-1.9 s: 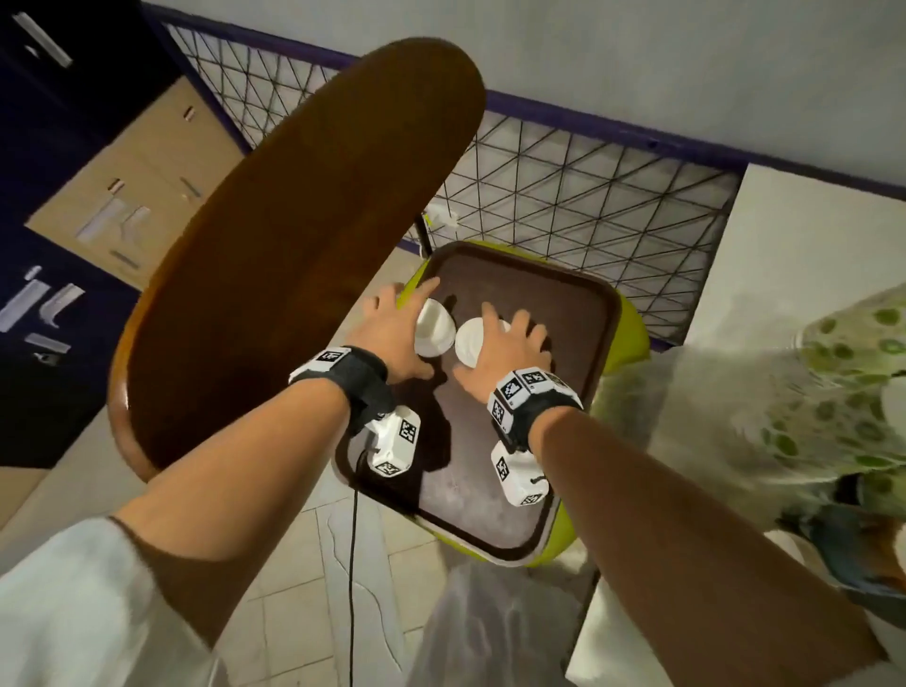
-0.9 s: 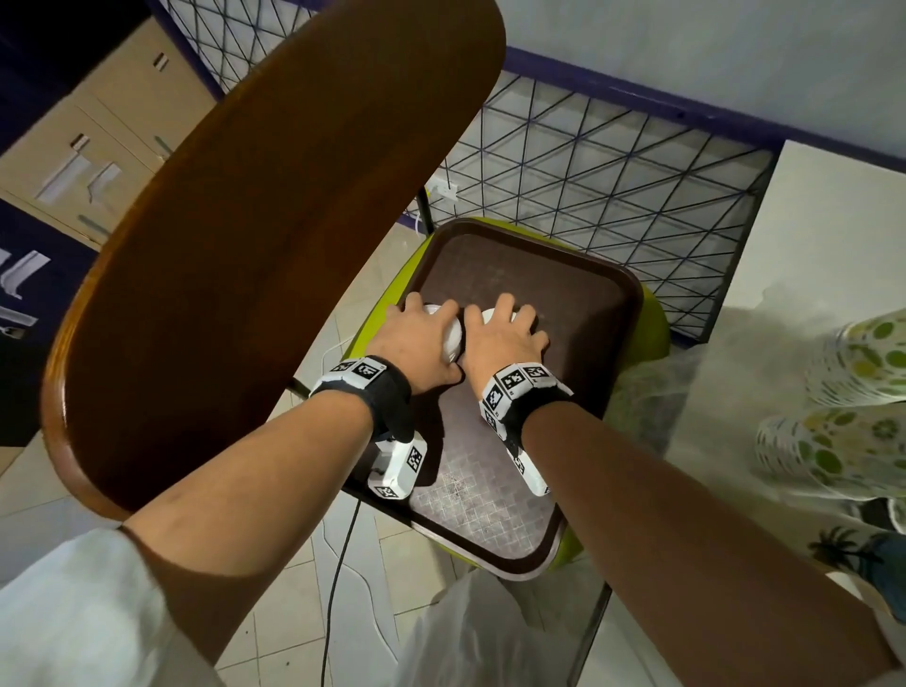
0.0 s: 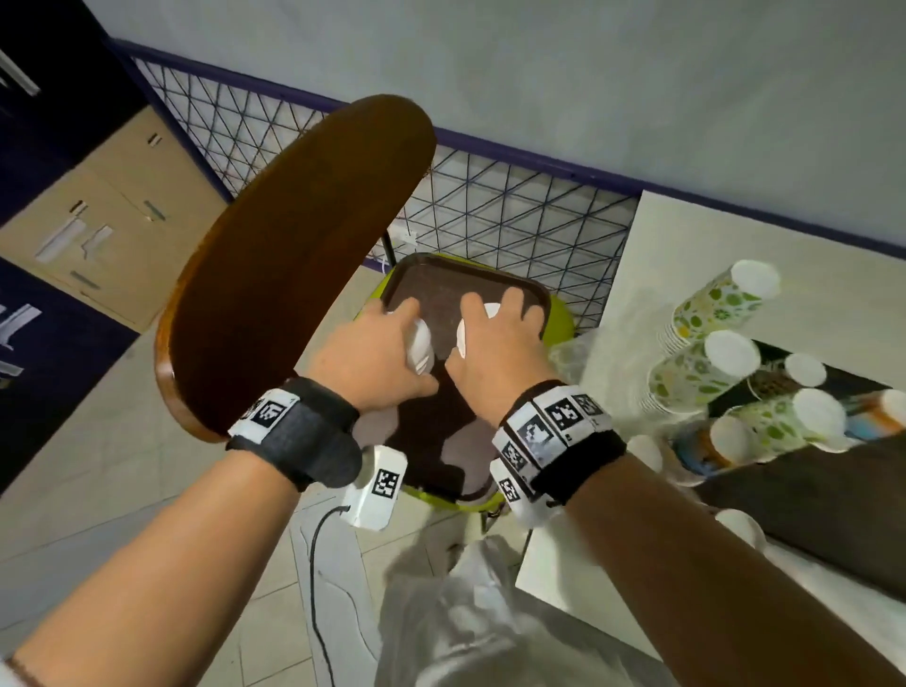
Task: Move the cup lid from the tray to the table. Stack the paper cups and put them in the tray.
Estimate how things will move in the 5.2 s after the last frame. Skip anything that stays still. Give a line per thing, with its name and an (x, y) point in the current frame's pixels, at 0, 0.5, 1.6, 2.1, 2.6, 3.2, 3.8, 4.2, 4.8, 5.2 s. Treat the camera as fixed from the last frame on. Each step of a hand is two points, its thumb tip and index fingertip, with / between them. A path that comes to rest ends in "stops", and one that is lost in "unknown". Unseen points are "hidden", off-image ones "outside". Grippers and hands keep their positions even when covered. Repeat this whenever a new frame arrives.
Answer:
stack of white cup lids: (418, 347) (827, 579) outside outside outside outside outside outside outside outside
stack of white cup lids: (477, 330) outside outside stops
left hand: (435, 385)/(419, 315) (887, 682)/(859, 540) outside outside outside outside outside outside outside (809, 669)/(805, 658)
right hand: (457, 354)/(469, 310) outside outside outside outside outside outside outside outside outside

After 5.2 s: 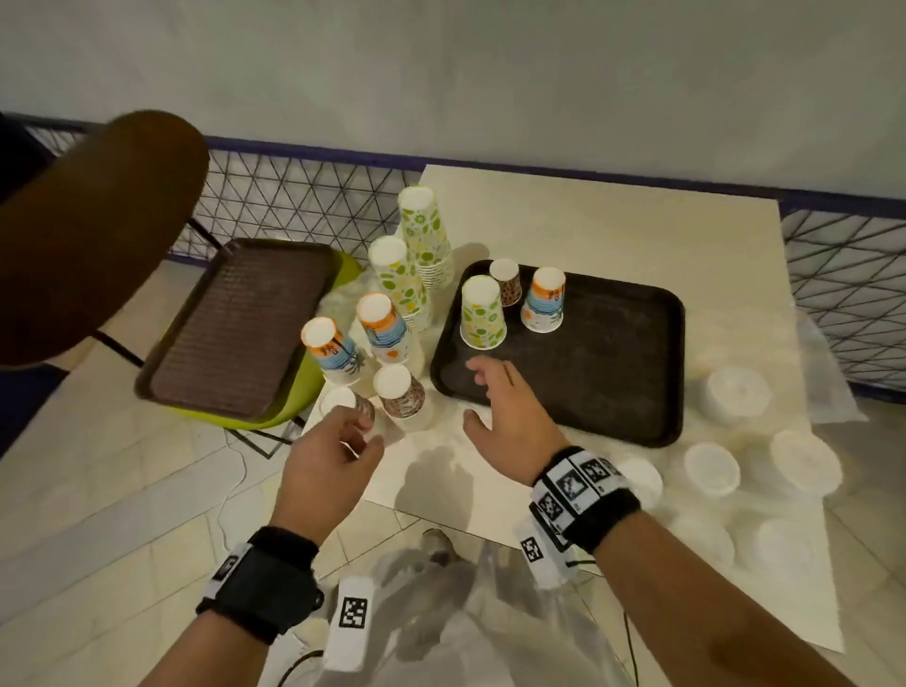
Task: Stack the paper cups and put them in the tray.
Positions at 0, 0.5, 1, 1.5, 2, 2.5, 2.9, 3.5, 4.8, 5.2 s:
leopard-print paper cup stack: (344, 409) (344, 409) (353, 418) (358, 416) (358, 409) (430, 312) (438, 278) (435, 271) (501, 226) hidden
leopard-print paper cup stack: (401, 394) (401, 394) (402, 395) (393, 390) (435, 349) (541, 196) (501, 213) (494, 244) hidden (500, 269)
left hand: (380, 439)/(372, 429) (363, 442)/(321, 399) (373, 432)/(347, 397) (372, 433)/(347, 394) (376, 428)/(356, 391) (455, 328)/(431, 293) (468, 284)/(438, 255) (461, 270)/(434, 242) (474, 304)/(450, 261) unknown
right hand: (468, 415)/(468, 366) (386, 421)/(416, 376) (384, 418)/(407, 373) (381, 415)/(400, 366) (401, 371)/(435, 335) (510, 221)/(549, 174) (482, 229)/(512, 193) (482, 258)/(510, 220) (479, 231)/(501, 198) unknown

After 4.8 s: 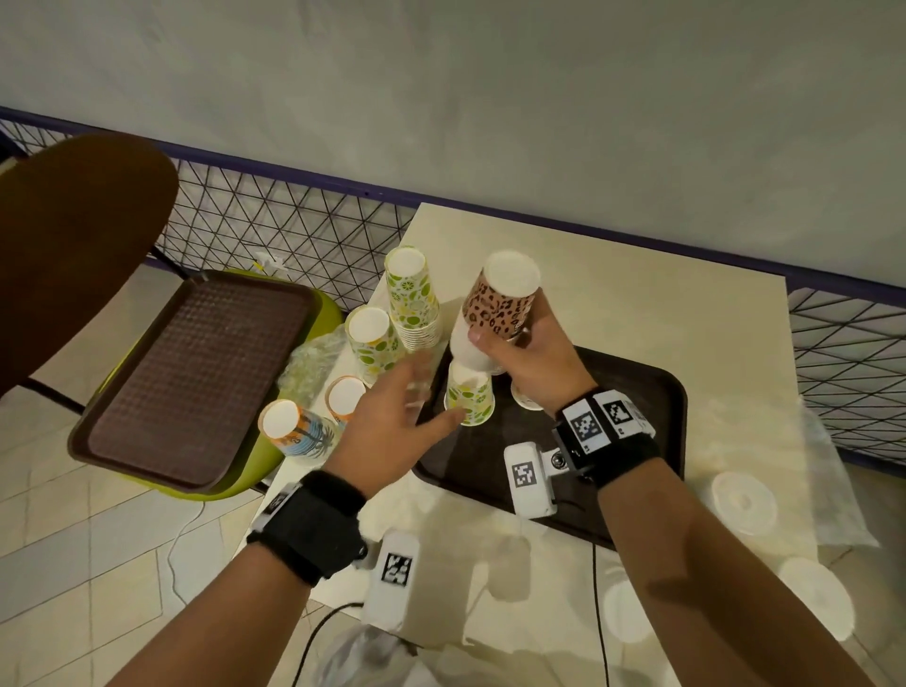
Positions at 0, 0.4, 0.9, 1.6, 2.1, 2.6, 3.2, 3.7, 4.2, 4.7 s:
beach-print paper cup stack: (296, 429) (296, 429) (296, 429) (296, 429) (301, 430) (315, 431) (288, 428) (304, 413) (407, 391) (432, 387)
beach-print paper cup stack: (347, 399) (347, 399) (347, 399) (347, 399) (356, 412) (352, 414) (342, 405) (427, 393) (601, 322) (556, 348)

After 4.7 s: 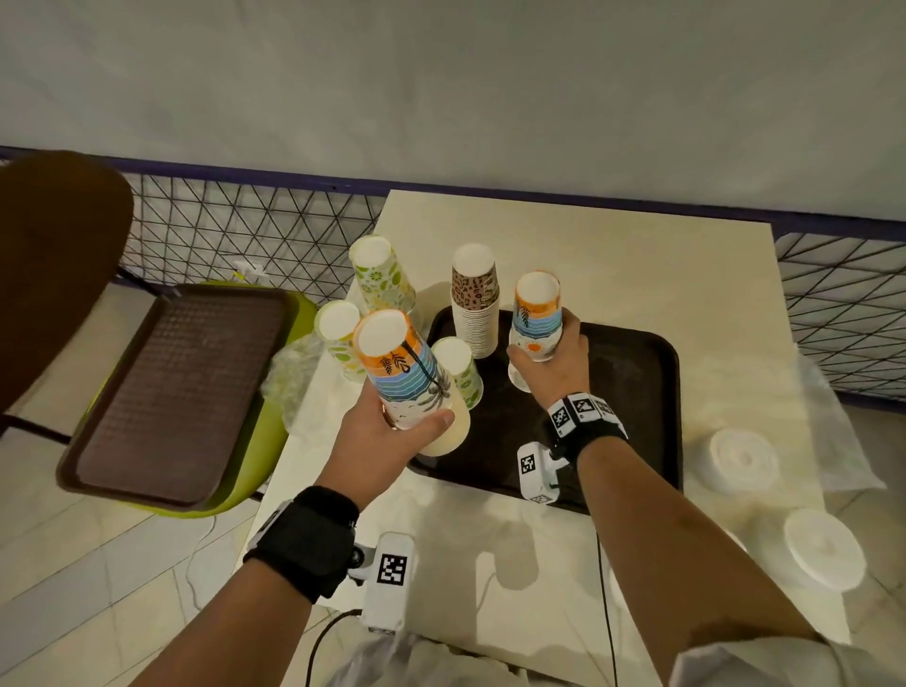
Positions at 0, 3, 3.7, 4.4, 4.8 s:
beach-print paper cup stack: (409, 377) (545, 299) stops
beach-print paper cup stack: (537, 323) (533, 357) stops
green leaf-print paper cup stack: (343, 336) hidden (387, 341) (311, 334) (280, 333)

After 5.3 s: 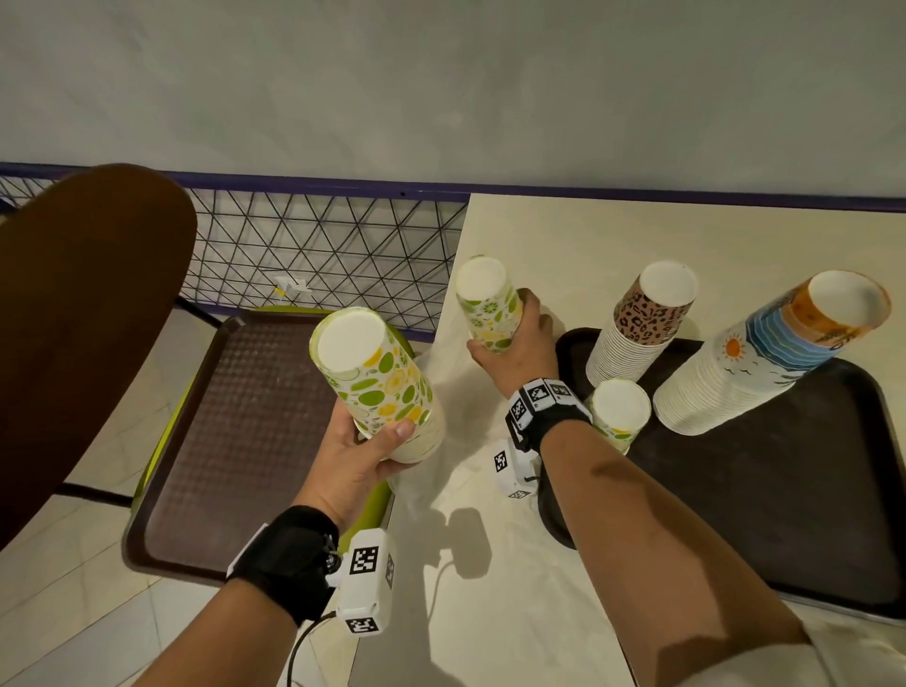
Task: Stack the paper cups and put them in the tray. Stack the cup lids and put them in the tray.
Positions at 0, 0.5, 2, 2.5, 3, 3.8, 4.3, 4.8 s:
green leaf-print paper cup stack: (377, 382) (375, 376) (511, 381) (529, 381) (596, 352) hidden hidden (657, 381)
green leaf-print paper cup stack: (490, 303) (492, 288) (611, 398) (597, 427) stops
left hand: (408, 429)/(387, 379) (418, 420)/(389, 373) (552, 450)/(510, 381) (574, 452)/(524, 374) (645, 457)/(593, 363) unknown
right hand: (467, 346)/(517, 297) (463, 335)/(521, 282) (579, 436)/(642, 386) (648, 481)/(680, 448) (592, 478)/(660, 352) unknown

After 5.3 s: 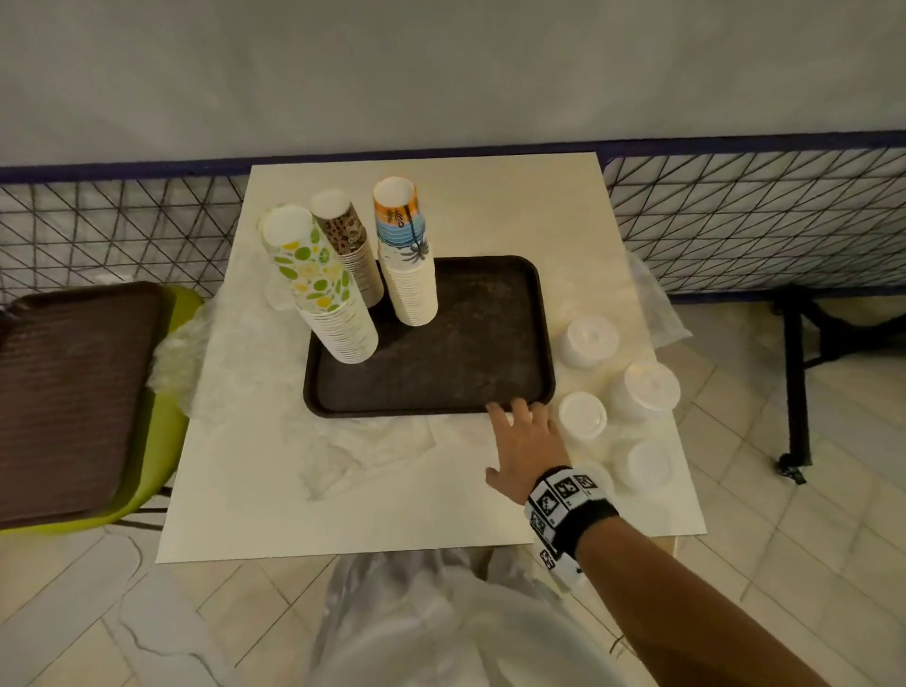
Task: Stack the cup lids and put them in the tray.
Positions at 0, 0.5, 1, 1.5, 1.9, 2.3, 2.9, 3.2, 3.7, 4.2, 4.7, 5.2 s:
stack of white cup lids: (510, 443) (510, 443) (510, 443) (510, 443) (501, 444) (493, 427) (501, 429) (492, 428) (490, 428) (482, 429) (478, 428) (468, 423)
stack of white cup lids: (580, 415) (580, 415) (580, 415) (580, 415) (580, 415) (580, 415) (580, 415) hidden hidden hidden (576, 408) (578, 393)

